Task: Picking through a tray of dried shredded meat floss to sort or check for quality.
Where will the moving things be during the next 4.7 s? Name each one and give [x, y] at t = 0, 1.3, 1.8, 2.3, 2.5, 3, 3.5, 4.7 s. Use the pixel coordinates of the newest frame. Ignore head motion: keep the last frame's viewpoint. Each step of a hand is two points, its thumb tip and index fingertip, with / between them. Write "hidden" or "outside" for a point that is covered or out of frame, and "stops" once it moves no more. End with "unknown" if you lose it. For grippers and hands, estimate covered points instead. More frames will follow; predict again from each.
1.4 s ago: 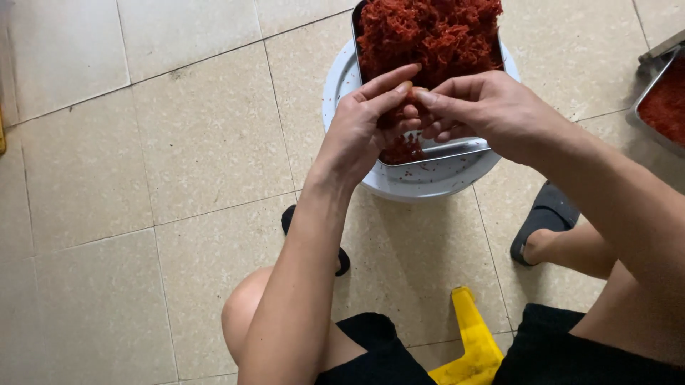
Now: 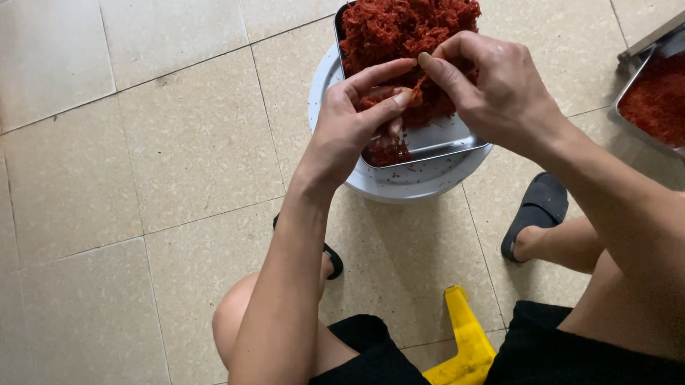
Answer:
small clump of red meat floss: [394, 97] [388, 80] [400, 82] [405, 83] [404, 80] [401, 89] [397, 84] [399, 79]
left hand: [407, 98]/[409, 62] [391, 82]/[400, 77] [402, 87]/[403, 80] [403, 90]/[406, 85] [397, 90]/[401, 83] [403, 94]/[403, 86] [398, 89]/[398, 82] [397, 83]/[400, 80]
right hand: [428, 65]/[433, 67] [436, 63]/[435, 54] [422, 74]/[425, 63] [423, 72]/[426, 60] [424, 65]/[429, 53] [422, 87]/[420, 76] [419, 80]/[418, 68] [429, 56]/[418, 73]

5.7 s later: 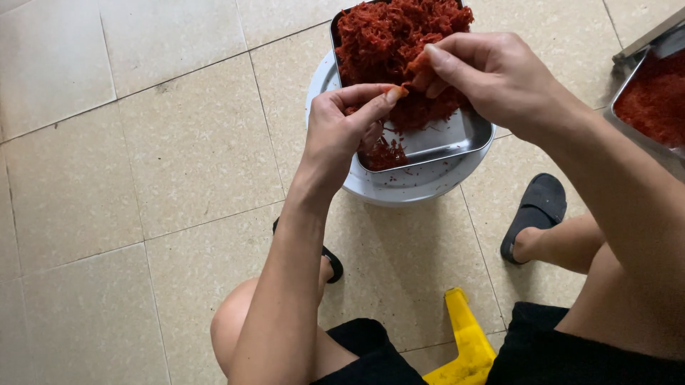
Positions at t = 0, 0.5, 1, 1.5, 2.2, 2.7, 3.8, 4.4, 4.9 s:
small clump of red meat floss: [398, 91] [402, 85] [396, 82] [397, 87] [392, 87] [394, 133] [356, 108] [319, 108] [289, 108]
left hand: [395, 95]/[397, 91] [400, 95]/[402, 96] [395, 92]/[390, 82] [395, 94]/[399, 89] [382, 91]/[383, 83] [388, 127]/[382, 125] [359, 79]/[375, 94] [334, 64]/[343, 80] [286, 68]/[284, 84]
right hand: [428, 64]/[418, 67] [423, 86]/[411, 70] [419, 83]/[414, 75] [418, 93]/[414, 80] [420, 94]/[417, 81] [404, 130]/[407, 114] [388, 135]/[382, 121] [353, 137]/[360, 115] [428, 139]/[411, 124]

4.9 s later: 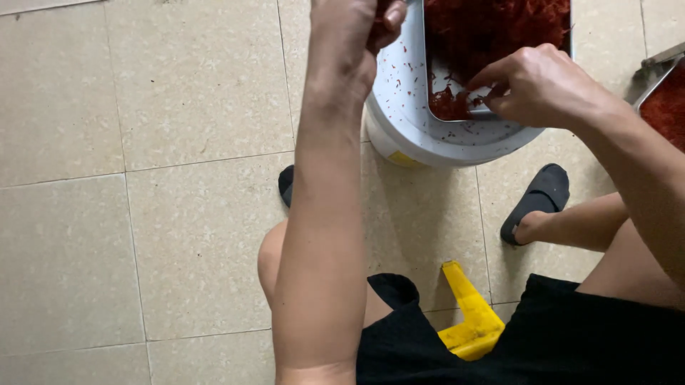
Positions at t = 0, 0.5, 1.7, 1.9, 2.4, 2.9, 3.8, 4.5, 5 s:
small clump of red meat floss: [380, 27] outside outside outside [491, 40] [543, 52] [544, 52] [554, 57] [524, 55]
left hand: outside outside outside outside outside [533, 28]/[553, 23] [531, 20]/[547, 18] [574, 32]/[570, 38] [543, 20]/[549, 27]
right hand: [494, 99]/[477, 81] [324, 108]/[326, 102] [348, 81]/[353, 65] [374, 72]/[372, 41] [549, 74]/[535, 54] [593, 31]/[573, 27] [603, 21]/[586, 27] outside/[602, 11] outside

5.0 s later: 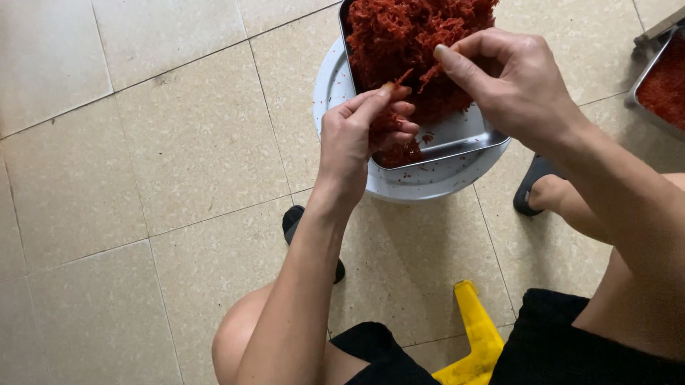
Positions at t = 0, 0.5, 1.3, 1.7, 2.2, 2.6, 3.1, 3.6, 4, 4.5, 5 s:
small clump of red meat floss: [386, 120] [393, 112] [402, 109] [395, 108] [385, 117] [394, 126] [390, 117] [387, 116] [397, 108] [387, 111] [387, 112]
left hand: [387, 94]/[404, 92] [398, 101]/[401, 93] [406, 99]/[409, 90] [396, 99]/[398, 91] [391, 101]/[397, 100] [402, 123]/[394, 122] [381, 110]/[388, 82] [380, 111]/[402, 84] [407, 105]/[409, 88] [406, 103]/[404, 85] [401, 108]/[400, 82]
right hand: [443, 62]/[443, 65] [449, 55]/[450, 58] [432, 80]/[434, 75] [437, 76]/[434, 74] [450, 69]/[440, 74] [427, 125]/[434, 109] [417, 110]/[411, 97] [433, 77]/[427, 79] [436, 70]/[423, 72] [437, 73]/[428, 48] [432, 76]/[425, 56]

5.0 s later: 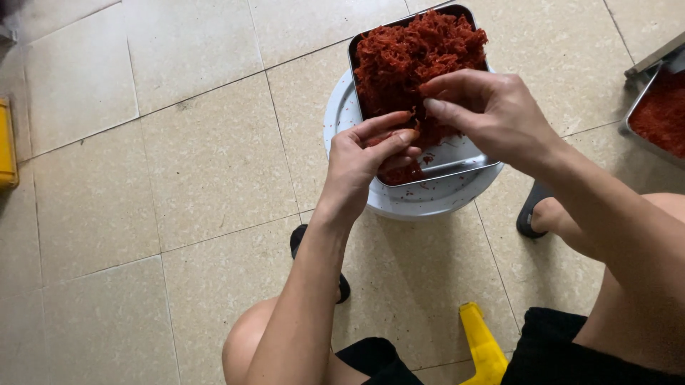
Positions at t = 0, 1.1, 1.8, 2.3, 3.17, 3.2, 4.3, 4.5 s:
small clump of red meat floss: [394, 139] [397, 145] [403, 158] [393, 164] [394, 123] [393, 124] [398, 118] [393, 121]
left hand: [406, 135]/[406, 112] [406, 126]/[410, 114] [401, 153]/[401, 150] [391, 149]/[397, 158] [382, 105]/[402, 109] [380, 104]/[402, 109] [393, 111]/[403, 103] [388, 111]/[399, 105]
right hand: [435, 108]/[428, 90] [436, 136]/[416, 130] [433, 150]/[407, 121] [407, 149]/[406, 144] [437, 92]/[434, 91] [437, 91]/[434, 90] [438, 85]/[435, 102] [435, 93]/[430, 102]

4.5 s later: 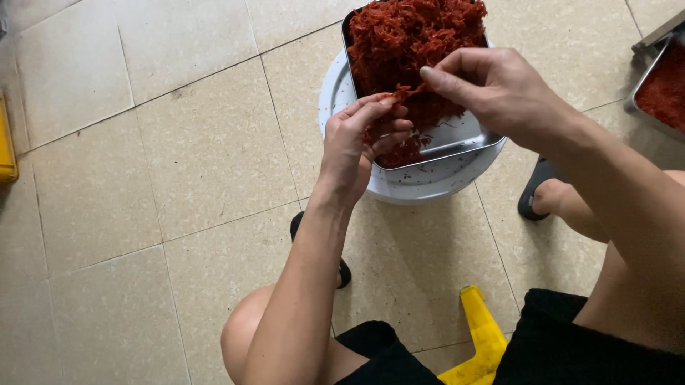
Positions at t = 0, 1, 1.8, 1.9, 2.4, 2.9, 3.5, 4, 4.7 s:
small clump of red meat floss: [387, 114] [402, 117] [398, 113] [398, 113] [393, 108] [388, 102] [396, 98] [392, 94] [382, 94]
left hand: [381, 104]/[393, 97] [409, 114]/[411, 107] [392, 107]/[398, 104] [394, 110]/[401, 106] [383, 106]/[392, 102] [378, 104]/[388, 99] [391, 103]/[399, 91] [390, 106]/[388, 87] [387, 105]/[385, 88]
right hand: [430, 84]/[426, 93] [423, 97]/[422, 96] [434, 78]/[431, 90] [423, 99]/[424, 94] [430, 85]/[425, 92] [437, 75]/[433, 76] [425, 88]/[420, 89] [428, 86]/[422, 89] [436, 79]/[425, 82]

